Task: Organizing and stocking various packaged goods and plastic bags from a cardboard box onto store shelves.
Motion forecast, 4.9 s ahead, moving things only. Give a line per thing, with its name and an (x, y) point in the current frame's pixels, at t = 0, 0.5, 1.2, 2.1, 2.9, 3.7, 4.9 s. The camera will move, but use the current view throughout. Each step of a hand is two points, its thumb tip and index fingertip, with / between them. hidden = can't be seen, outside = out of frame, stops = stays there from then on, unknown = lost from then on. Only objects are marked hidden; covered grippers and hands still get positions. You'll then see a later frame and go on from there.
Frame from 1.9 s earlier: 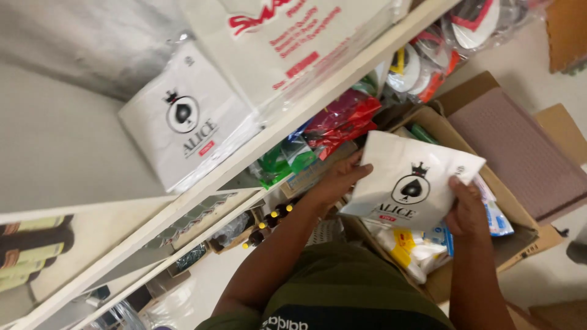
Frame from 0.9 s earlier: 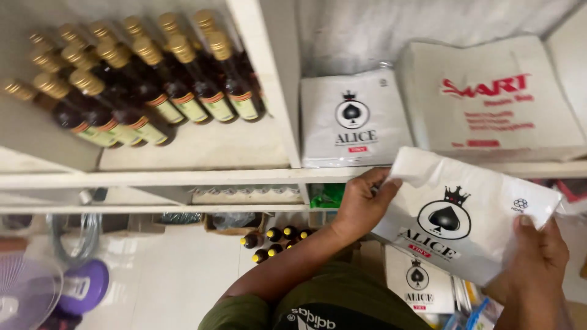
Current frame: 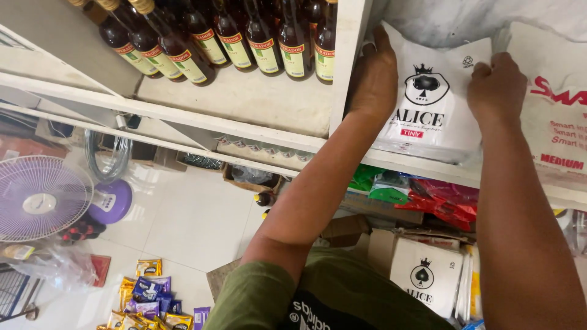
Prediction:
left hand: (379, 63)/(373, 24) (375, 67)/(371, 28) (404, 73)/(396, 40) (415, 71)/(410, 35) (441, 96)/(438, 59) (442, 99)/(443, 64) (405, 253)/(411, 247)
right hand: (482, 65)/(486, 71) (464, 69)/(488, 59) (426, 76)/(440, 52) (457, 72)/(471, 46) outside/(471, 329) (437, 310)/(442, 309) (450, 322)/(466, 326)

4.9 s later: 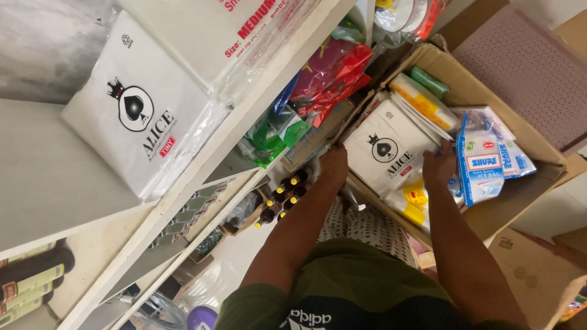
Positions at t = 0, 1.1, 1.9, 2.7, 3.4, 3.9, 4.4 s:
white ALICE plastic bag pack: (386, 150) (382, 145) (401, 162) (89, 84) (134, 96) (135, 103) (144, 114)
left hand: (340, 157)/(338, 147) (384, 189)/(387, 181) (324, 154)/(333, 147) outside (45, 160)/outside (59, 163)/(4, 158) (70, 143)/(35, 129)
right hand: (424, 153)/(436, 140) (434, 145)/(417, 136) (448, 145)/(451, 158) (14, 26)/(23, 11) (81, 55)/(90, 46) (78, 70)/(57, 39) (78, 120)/(50, 93)

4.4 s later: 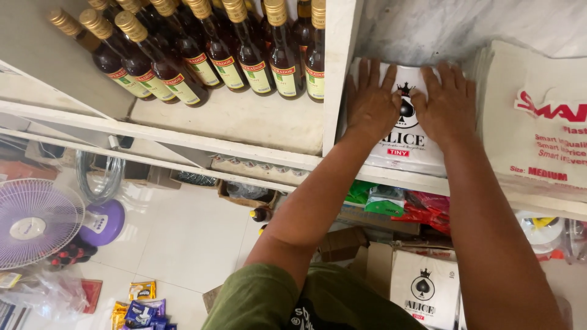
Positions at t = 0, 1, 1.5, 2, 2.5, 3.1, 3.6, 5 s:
white ALICE plastic bag pack: (424, 289) (424, 289) (424, 289) (424, 289) (424, 289) (424, 289) (433, 302) outside
left hand: (398, 94)/(392, 65) (537, 111)/(534, 66) (561, 124)/(539, 78) (563, 137)/(548, 89) (563, 140)/(546, 99) (563, 141)/(551, 99) (567, 145)/(556, 99) (508, 312)/(505, 289)
right hand: (417, 93)/(427, 67) outside outside outside unknown

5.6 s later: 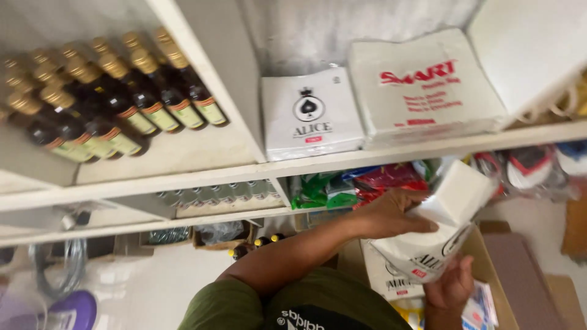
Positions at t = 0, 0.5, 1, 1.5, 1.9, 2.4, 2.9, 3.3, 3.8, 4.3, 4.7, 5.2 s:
white ALICE plastic bag pack: (440, 229) (367, 145) (316, 88) (314, 96) (314, 98) (313, 106) stops
left hand: (432, 227)/(443, 208) (323, 142)/(325, 132) (274, 97)/(256, 71) (276, 106)/(255, 74) (277, 111)/(260, 82) (290, 91)/(272, 71) (290, 94)/(274, 75) (296, 91)/(282, 70) (306, 95)/(287, 74) stops
right hand: (475, 258)/(445, 232) (424, 156)/(421, 149) (352, 77)/(350, 74) (344, 84)/(347, 84) (340, 91)/(348, 78) (309, 89)/(310, 67) (310, 91)/(314, 70) (320, 88)/(327, 65) stops

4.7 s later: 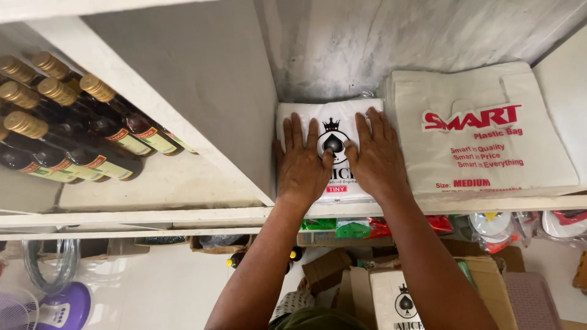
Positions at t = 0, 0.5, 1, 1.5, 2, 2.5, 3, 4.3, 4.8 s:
white ALICE plastic bag pack: (400, 302) (400, 302) (400, 302) (400, 302) (400, 302) (400, 302) (400, 302) (400, 302) outside
left hand: (330, 151)/(312, 120) (331, 152)/(313, 120) (331, 154)/(308, 120) (328, 152)/(301, 117) (325, 147)/(302, 114) (323, 144)/(302, 113) (340, 142)/(326, 116) (389, 302)/(389, 294) (408, 317)/(409, 307)
right hand: (348, 142)/(361, 114) (350, 143)/(364, 116) (351, 146)/(362, 117) (349, 144)/(360, 114) (341, 146)/(353, 116) (342, 142)/(353, 115) (474, 199)/(457, 179) outside outside

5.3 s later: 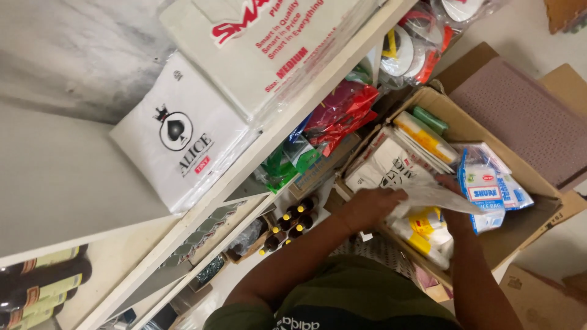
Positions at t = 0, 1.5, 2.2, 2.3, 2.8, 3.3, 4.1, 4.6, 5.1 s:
white ALICE plastic bag pack: (424, 194) (113, 134) (138, 141) (138, 142) (135, 146) (137, 145) stops
left hand: (394, 209)/(402, 201) (81, 177)/(53, 164) (118, 184)/(61, 177) (119, 185)/(58, 180) (116, 185)/(66, 181) (126, 173)/(107, 174) (112, 152)/(76, 146) (108, 153)/(69, 147) (103, 148)/(69, 138)
right hand: (431, 193)/(434, 182) (126, 86)/(127, 85) (139, 95)/(145, 94) (138, 99)/(145, 95) (135, 111)/(135, 85) (126, 128)/(106, 92) (117, 137)/(105, 102) (127, 123)/(113, 89) (137, 131)/(125, 98)

